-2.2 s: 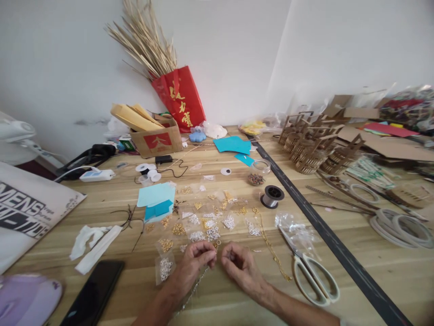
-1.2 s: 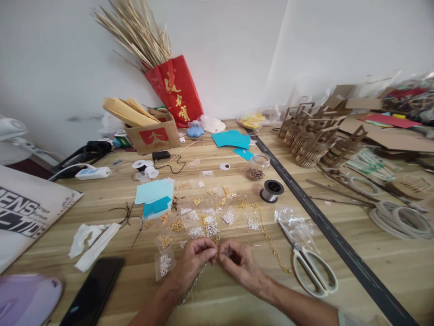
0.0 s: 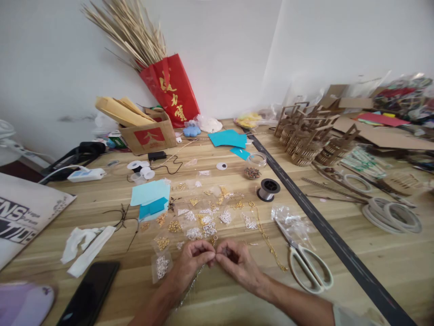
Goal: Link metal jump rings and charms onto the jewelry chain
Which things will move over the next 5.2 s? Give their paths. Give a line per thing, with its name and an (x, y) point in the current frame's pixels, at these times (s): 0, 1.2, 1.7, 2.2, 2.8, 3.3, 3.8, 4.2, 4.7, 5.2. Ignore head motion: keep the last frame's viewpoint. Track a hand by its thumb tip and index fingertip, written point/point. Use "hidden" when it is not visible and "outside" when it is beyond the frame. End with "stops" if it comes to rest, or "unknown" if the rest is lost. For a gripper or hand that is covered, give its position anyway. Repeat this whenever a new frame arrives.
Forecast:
thin metal jewelry chain: (193, 281) (192, 283) (192, 282) (192, 282) (192, 282) (192, 283) (187, 292) (186, 294) stops
left hand: (216, 255)/(214, 259) (214, 258)/(212, 261) (214, 258)/(212, 259) (214, 259)/(213, 259) (214, 257)/(213, 258) (214, 258)/(213, 258) (213, 251)/(211, 253) (212, 248)/(210, 249) stops

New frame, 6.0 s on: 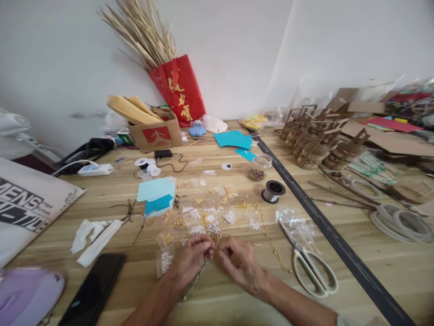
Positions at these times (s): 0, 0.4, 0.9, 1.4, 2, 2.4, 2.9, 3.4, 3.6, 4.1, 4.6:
left hand: (214, 245)/(212, 244) (214, 249)/(212, 248) (214, 250)/(214, 251) (214, 250)/(214, 252) (214, 251)/(214, 253) (214, 251)/(213, 253) (213, 252)/(211, 255) (214, 254)/(213, 255) (214, 254)/(213, 254) (213, 255)/(212, 253) (217, 254)/(216, 255)
right hand: (220, 251)/(219, 258) (221, 253)/(220, 260) (220, 256)/(219, 262) (220, 257)/(220, 263) (220, 257)/(219, 263) (220, 257)/(218, 263) (222, 259)/(220, 267) (222, 259)/(220, 266) (222, 259)/(221, 267) (221, 260)/(220, 266) (222, 253)/(223, 261)

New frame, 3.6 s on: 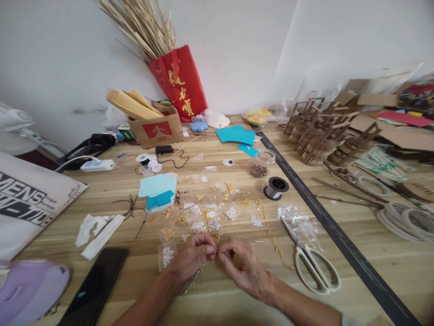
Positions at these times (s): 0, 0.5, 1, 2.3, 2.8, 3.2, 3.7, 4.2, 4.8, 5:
thin metal jewelry chain: (197, 274) (197, 275) (198, 272) (201, 267) (199, 268) stops
left hand: (214, 250)/(214, 250) (213, 251)/(212, 249) (218, 250)/(216, 251) (215, 237)/(213, 243) (213, 241)/(210, 239) (209, 237)/(206, 238) (210, 241)/(210, 239) (213, 245)/(213, 243) (216, 244)/(216, 245) (216, 245)/(217, 247)
right hand: (222, 255)/(222, 263) (222, 256)/(221, 263) (223, 250)/(224, 257) (230, 238)/(230, 246) (228, 239)/(228, 246) (227, 240)/(228, 249) (225, 242)/(227, 249) (225, 242)/(227, 250) (224, 245)/(225, 252) (223, 246)/(224, 253)

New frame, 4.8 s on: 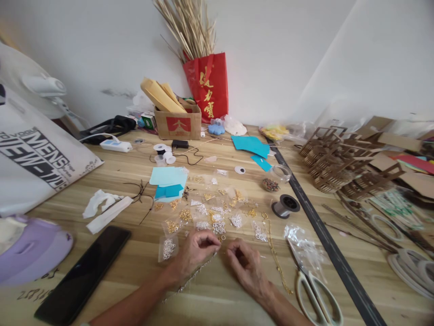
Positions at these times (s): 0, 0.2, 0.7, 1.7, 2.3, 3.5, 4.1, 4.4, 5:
thin metal jewelry chain: (199, 269) (199, 269) (199, 269) (200, 270) (201, 269) (187, 284) (194, 276) (198, 271) (221, 241)
left hand: (220, 248)/(221, 249) (221, 248)/(221, 251) (221, 248)/(220, 249) (222, 248)/(221, 249) (224, 248)/(220, 246) (220, 247)/(223, 250) (221, 248)/(222, 249) (222, 248)/(224, 248) (226, 269)/(226, 272)
right hand: (228, 251)/(228, 258) (227, 251)/(227, 258) (227, 251)/(227, 259) (227, 251)/(227, 259) (228, 252)/(228, 259) (228, 252)/(227, 259) (228, 252)/(228, 259) (227, 252)/(227, 259) (234, 240)/(235, 248)

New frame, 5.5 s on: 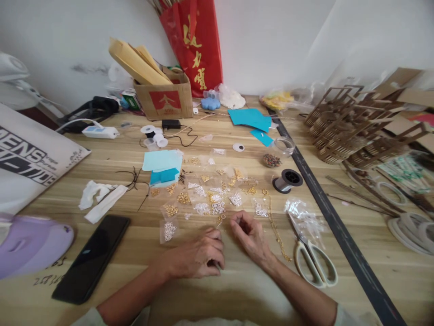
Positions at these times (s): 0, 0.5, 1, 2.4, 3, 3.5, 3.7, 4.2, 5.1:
left hand: (225, 277)/(223, 281) (220, 256)/(220, 263) (216, 264)/(211, 274) (224, 240)/(222, 245) (223, 242)/(221, 246) (224, 241)/(224, 245) (225, 242)/(224, 245) (225, 242)/(224, 246) (221, 239)/(220, 245)
right hand: (231, 221)/(233, 228) (231, 222)/(233, 228) (230, 223)/(232, 229) (235, 240)/(237, 245) (230, 242)/(232, 248) (230, 241)/(231, 247) stops

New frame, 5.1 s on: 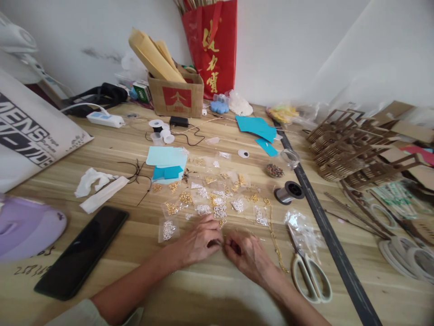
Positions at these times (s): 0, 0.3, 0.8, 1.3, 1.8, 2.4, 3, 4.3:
left hand: (221, 243)/(219, 249) (226, 245)/(223, 250) (226, 243)/(222, 248) (221, 232)/(218, 233) (222, 231)/(222, 230) (225, 240)/(223, 237) (225, 244)/(222, 241) (224, 246)/(222, 241)

